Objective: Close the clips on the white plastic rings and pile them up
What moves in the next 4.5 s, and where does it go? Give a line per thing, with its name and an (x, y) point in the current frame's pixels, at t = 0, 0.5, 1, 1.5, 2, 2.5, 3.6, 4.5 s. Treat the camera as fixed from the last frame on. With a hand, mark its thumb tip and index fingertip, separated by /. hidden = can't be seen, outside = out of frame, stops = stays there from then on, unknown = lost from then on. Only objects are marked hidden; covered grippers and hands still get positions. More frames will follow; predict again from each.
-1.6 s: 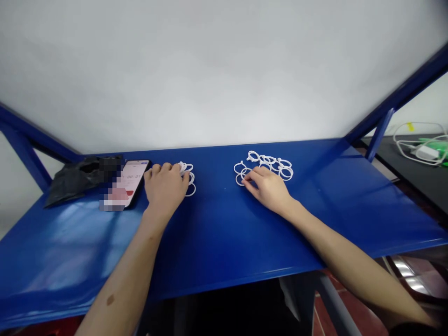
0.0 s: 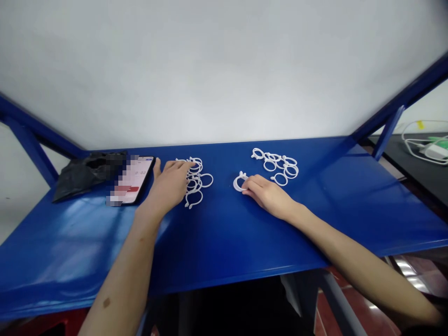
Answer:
bunch of white plastic rings: (240, 183) (244, 178) (237, 186) (237, 182) (187, 168) hidden hidden hidden
bunch of white plastic rings: (280, 179) (280, 179) (280, 179) (280, 179) (280, 179) (276, 179) (258, 188) (243, 194)
left hand: (184, 179)/(196, 166) (185, 174)/(192, 175) (239, 196)/(235, 198) (237, 190)/(234, 195) (187, 170)/(186, 172) (178, 169)/(173, 171) (243, 204)/(243, 197) (247, 203)/(243, 201)
right hand: (244, 192)/(243, 193) (248, 187)/(246, 187) (245, 195)/(244, 201) (243, 190)/(243, 195) (282, 170)/(281, 166) (276, 173)/(276, 174) (266, 183)/(270, 188) (277, 163)/(274, 164)

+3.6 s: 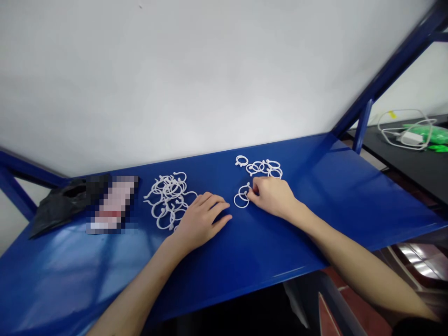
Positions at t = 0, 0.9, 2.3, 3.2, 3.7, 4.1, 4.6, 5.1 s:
bunch of white plastic rings: (243, 196) (228, 203) (227, 201) (220, 200) (213, 185) (188, 182) (196, 189) (196, 189)
bunch of white plastic rings: (274, 170) (274, 170) (274, 170) (274, 170) (274, 170) (274, 170) (274, 171) (265, 173)
left hand: (229, 214)/(229, 207) (233, 213)/(230, 210) (220, 205)/(220, 209) (219, 207)/(218, 219) (208, 200)/(217, 191) (189, 187)/(194, 185) (201, 198)/(200, 200) (204, 196)/(198, 203)
right hand: (252, 189)/(257, 194) (260, 168)/(259, 168) (233, 209)/(234, 210) (229, 208)/(231, 213) (226, 205)/(213, 197) (252, 170)/(249, 163) (278, 164)/(272, 162) (266, 173)/(266, 173)

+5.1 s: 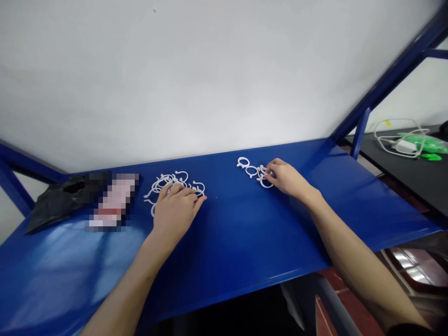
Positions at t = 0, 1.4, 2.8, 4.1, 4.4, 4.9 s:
bunch of white plastic rings: (266, 175) (229, 203) (232, 202) (226, 200) (225, 200) (219, 187)
left hand: (205, 196)/(199, 203) (225, 197)/(223, 187) (225, 205)/(227, 204) (224, 208)/(224, 212) (227, 209)/(222, 214) (221, 199)/(221, 200)
right hand: (266, 176)/(266, 175) (264, 179)/(267, 178) (235, 196)/(235, 196) (229, 211)/(232, 209) (232, 207)/(233, 209) (231, 199)/(226, 196)

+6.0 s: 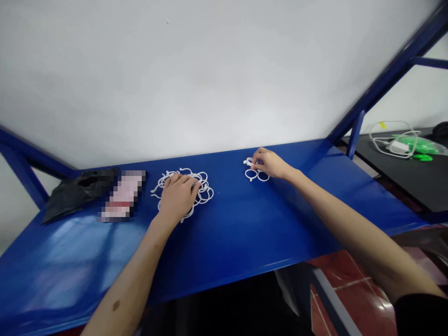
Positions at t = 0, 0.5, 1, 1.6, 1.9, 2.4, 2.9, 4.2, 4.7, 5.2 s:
white plastic ring: (250, 162) (252, 171) (260, 167) (262, 174) (247, 182) (224, 192) (218, 199) (233, 197) (229, 198) (230, 195)
white plastic ring: (251, 174) (252, 174) (260, 169) (262, 175) (247, 183) (224, 193) (218, 200) (233, 197) (229, 198) (230, 195)
white plastic ring: (263, 175) (263, 175) (264, 175) (261, 176) (246, 183) (224, 194) (218, 202) (232, 198) (228, 199) (229, 196)
left hand: (200, 184)/(199, 184) (204, 184)/(205, 184) (206, 186)/(207, 185) (206, 186)/(207, 186) (210, 187)/(212, 180) (221, 192)/(227, 186) (217, 191)/(219, 189) (231, 210)/(233, 210) (228, 207)/(225, 217) (223, 202)/(225, 210)
right hand: (252, 167)/(254, 166) (257, 173)/(255, 176) (259, 171)/(261, 172) (259, 178)/(262, 179) (247, 186)/(248, 188) (221, 201)/(224, 203) (222, 213)/(217, 204) (234, 209)/(236, 210) (231, 209)/(234, 211) (233, 206)/(232, 208)

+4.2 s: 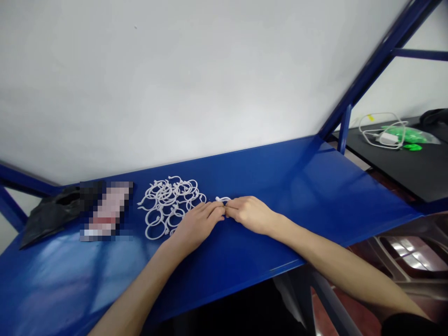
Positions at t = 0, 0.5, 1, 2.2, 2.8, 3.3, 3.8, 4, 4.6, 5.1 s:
white plastic ring: (223, 203) (219, 205) (221, 201) (221, 199) (174, 190) hidden hidden hidden hidden hidden
white plastic ring: (223, 203) (219, 205) (221, 201) (221, 199) (174, 190) hidden hidden hidden hidden hidden
white plastic ring: (223, 204) (219, 206) (221, 202) (221, 200) (174, 191) hidden hidden hidden hidden hidden
pile of white plastic rings: (169, 204) (169, 204) (169, 204) (169, 204) (169, 204) (169, 204) (169, 204) (169, 204) (177, 204) (179, 204)
left hand: (223, 217)/(225, 217) (219, 214)/(217, 224) (214, 209)/(218, 217) (217, 212)/(221, 216) (174, 194)/(178, 191) (180, 205)/(179, 214) (171, 190)/(168, 199) (182, 192)/(174, 178) (193, 196)/(181, 175) (179, 188)/(174, 175)
right hand: (227, 215)/(228, 216) (223, 216)/(227, 217) (225, 212)/(225, 213) (227, 210)/(226, 213) (233, 195)/(227, 192) (229, 197)/(224, 197) (228, 189)/(227, 190) (228, 189)/(227, 189) (233, 184)/(232, 184) (236, 182)/(235, 181)

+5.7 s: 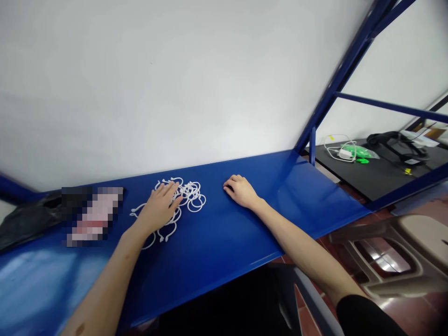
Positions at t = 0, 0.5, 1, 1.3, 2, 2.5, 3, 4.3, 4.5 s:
left hand: (180, 198)/(176, 184) (195, 204)/(195, 189) (191, 200)/(189, 195) (175, 193)/(172, 187) (183, 191)/(181, 182) (185, 221)/(178, 187) (171, 195)/(159, 186) (188, 197)/(180, 188) (204, 208)/(197, 198)
right hand: (224, 188)/(223, 188) (224, 189)/(223, 187) (224, 191)/(223, 188) (223, 193)/(222, 190) (202, 219)/(201, 212) (211, 210)/(210, 205) (211, 210)/(210, 206) (210, 211)/(209, 207) (209, 207)/(206, 205)

